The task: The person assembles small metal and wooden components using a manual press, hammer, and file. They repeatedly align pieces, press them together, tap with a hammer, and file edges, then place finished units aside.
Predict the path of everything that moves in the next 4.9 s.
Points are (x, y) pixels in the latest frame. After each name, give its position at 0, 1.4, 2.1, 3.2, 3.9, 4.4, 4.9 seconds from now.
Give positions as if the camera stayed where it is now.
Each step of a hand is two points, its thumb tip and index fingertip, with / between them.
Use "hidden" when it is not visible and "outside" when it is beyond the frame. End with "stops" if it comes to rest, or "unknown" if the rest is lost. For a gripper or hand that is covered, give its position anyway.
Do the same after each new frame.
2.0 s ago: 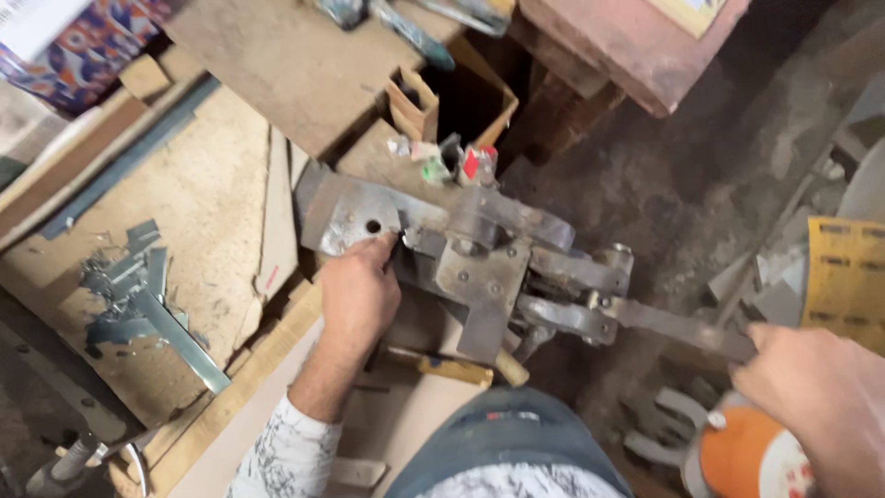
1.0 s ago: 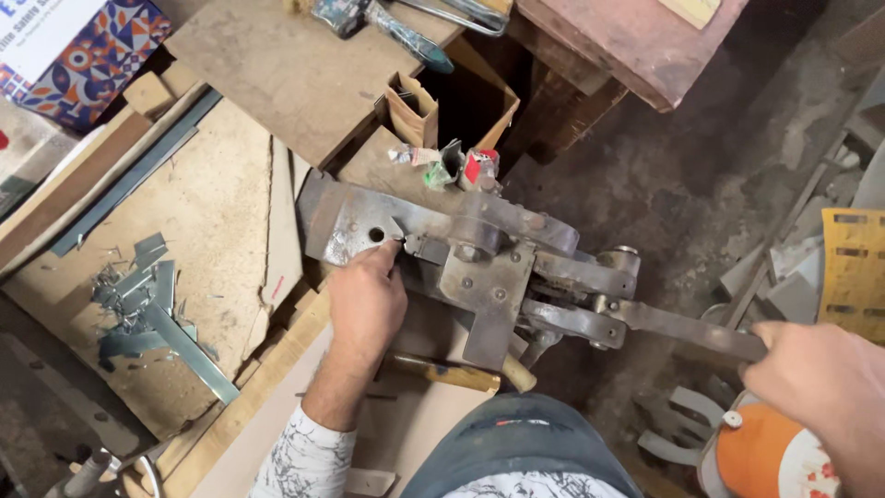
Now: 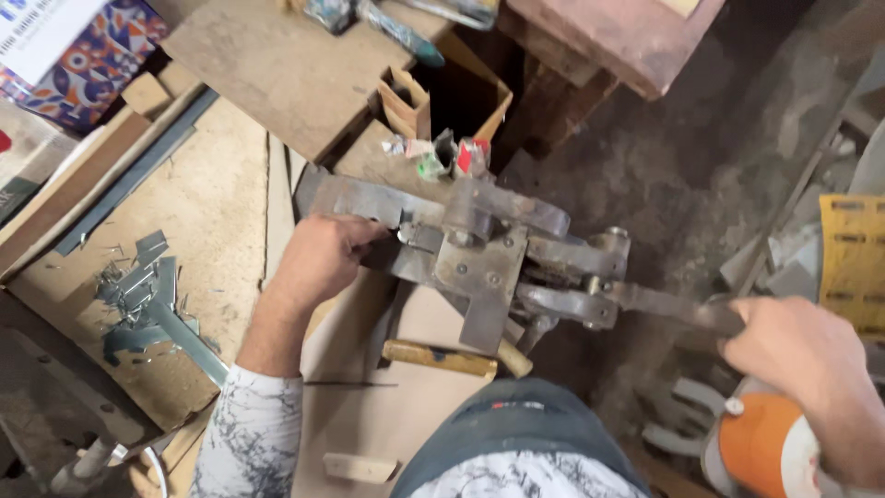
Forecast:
bent steel strip: (391, 228) (383, 469) (394, 474) (390, 467) (393, 466) (393, 463) (384, 469)
small pale wooden template piece: (359, 468) (374, 466) (378, 474) (372, 471) (373, 472) (374, 469) (366, 475)
long steel press lever: (747, 324) (581, 315) stops
left hand: (354, 252)/(382, 231) (363, 478)/(356, 452) (357, 474)/(361, 455) (363, 472)/(365, 455) (366, 476)/(366, 454) (370, 471)/(370, 448) (353, 487)/(347, 478)
right hand: (730, 346)/(731, 321) (406, 466)/(389, 440) (407, 465)/(397, 441) (413, 445)/(398, 436) (410, 455)/(398, 436) (415, 448)/(404, 431) (419, 445)/(402, 432)

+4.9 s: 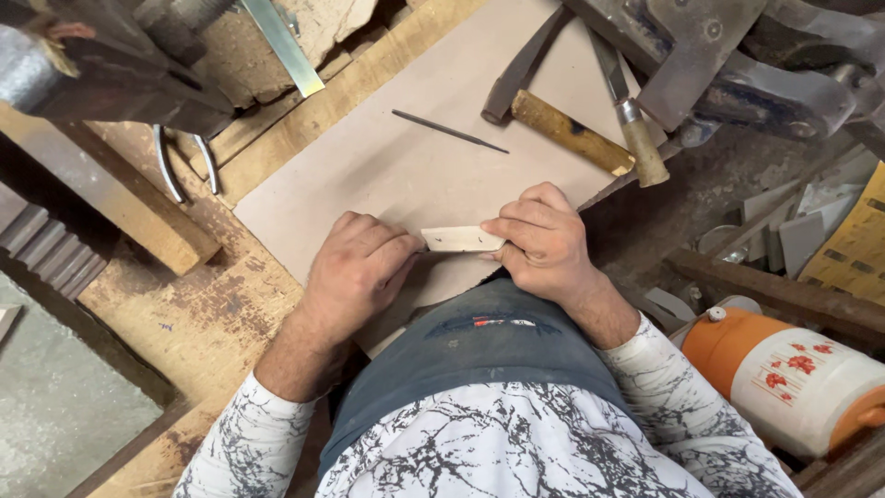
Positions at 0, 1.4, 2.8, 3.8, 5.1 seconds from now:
bent steel strip: (454, 253) (467, 247) outside (482, 206) (460, 221)
small pale wooden template piece: (462, 239) (481, 230) (481, 230) (481, 230) (493, 249)
long steel press lever: (871, 136) (871, 136) outside outside outside
left hand: (415, 257)/(417, 243) (403, 265)/(427, 246) (545, 6)/outside (432, 228)/(456, 218) (484, 251)/(475, 219)
right hand: (491, 248)/(487, 225) (510, 258)/(521, 201) (873, 285)/outside (686, 229)/(722, 198) (487, 281)/(508, 259)

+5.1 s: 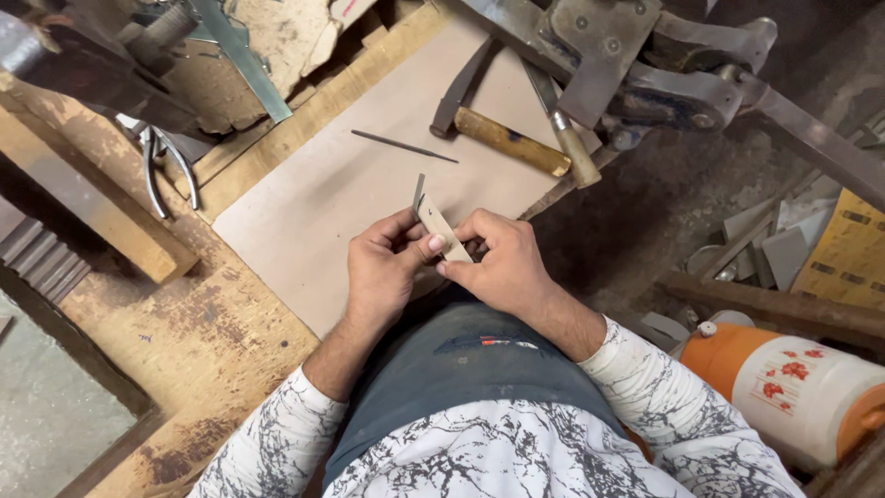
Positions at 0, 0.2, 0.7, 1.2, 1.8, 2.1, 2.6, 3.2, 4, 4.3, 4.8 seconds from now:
bent steel strip: (416, 210) (423, 206) (382, 165) outside outside outside outside (353, 208) (380, 211) (386, 210) (361, 262)
small pale wooden template piece: (442, 231) (448, 228) (440, 226) (402, 226) (402, 226) (402, 226) (402, 226) (430, 207) (404, 230) (410, 231) (402, 245)
long steel press lever: (837, 149) (837, 149) (837, 149) outside (884, 234) outside (876, 224) (810, 150) stops
left hand: (438, 237)/(432, 210) (441, 237)/(436, 213) (392, 173)/(382, 151) (477, 18)/outside (480, 10)/outside (477, 10)/outside (487, 5)/outside (367, 212)/(356, 191) (396, 236)/(379, 199) (403, 240)/(385, 201) (373, 274)/(349, 255)
right hand: (440, 264)/(459, 243) (443, 267)/(464, 243) (461, 243)/(474, 214) (742, 211)/(791, 183) (763, 234)/(792, 231) (783, 238)/(799, 241) (750, 215)/(793, 198) (444, 230)/(445, 189) (402, 263)/(402, 217) (406, 266)/(409, 222) (403, 263)/(396, 208)

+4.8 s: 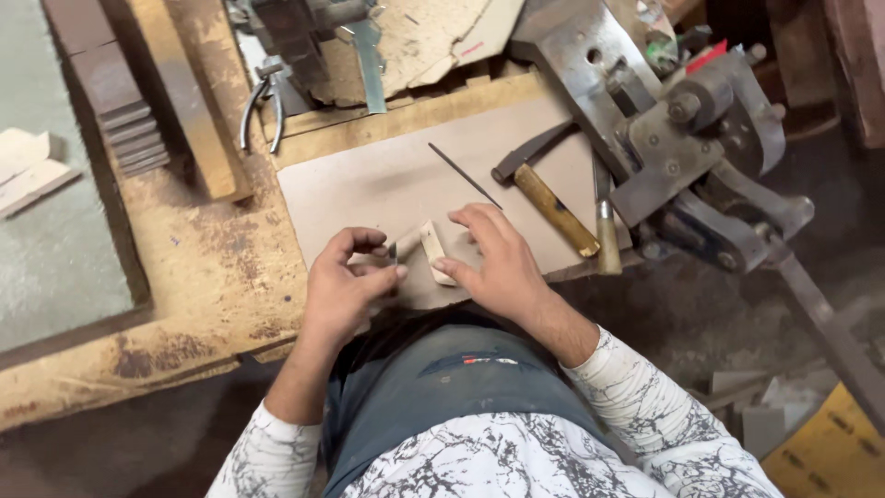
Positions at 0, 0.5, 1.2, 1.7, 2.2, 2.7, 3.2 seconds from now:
bent steel strip: (391, 255) (359, 285) (158, 156) (166, 128) stops
small pale wooden template piece: (437, 253) (446, 212) stops
wooden-handled hammer: (543, 198) (543, 198) (552, 173) (178, 193) (100, 167) (88, 164) (95, 188)
left hand: (399, 270)/(382, 245) (331, 308)/(334, 283) (146, 143)/(136, 130) (161, 117)/(153, 103) (164, 118)/(155, 105) stops
right hand: (434, 269)/(448, 218) (371, 299)/(368, 297) (555, 188)/(586, 188) (244, 273)/(255, 200) (196, 249)/(160, 179) (184, 253)/(138, 184) (180, 256)/(134, 192)

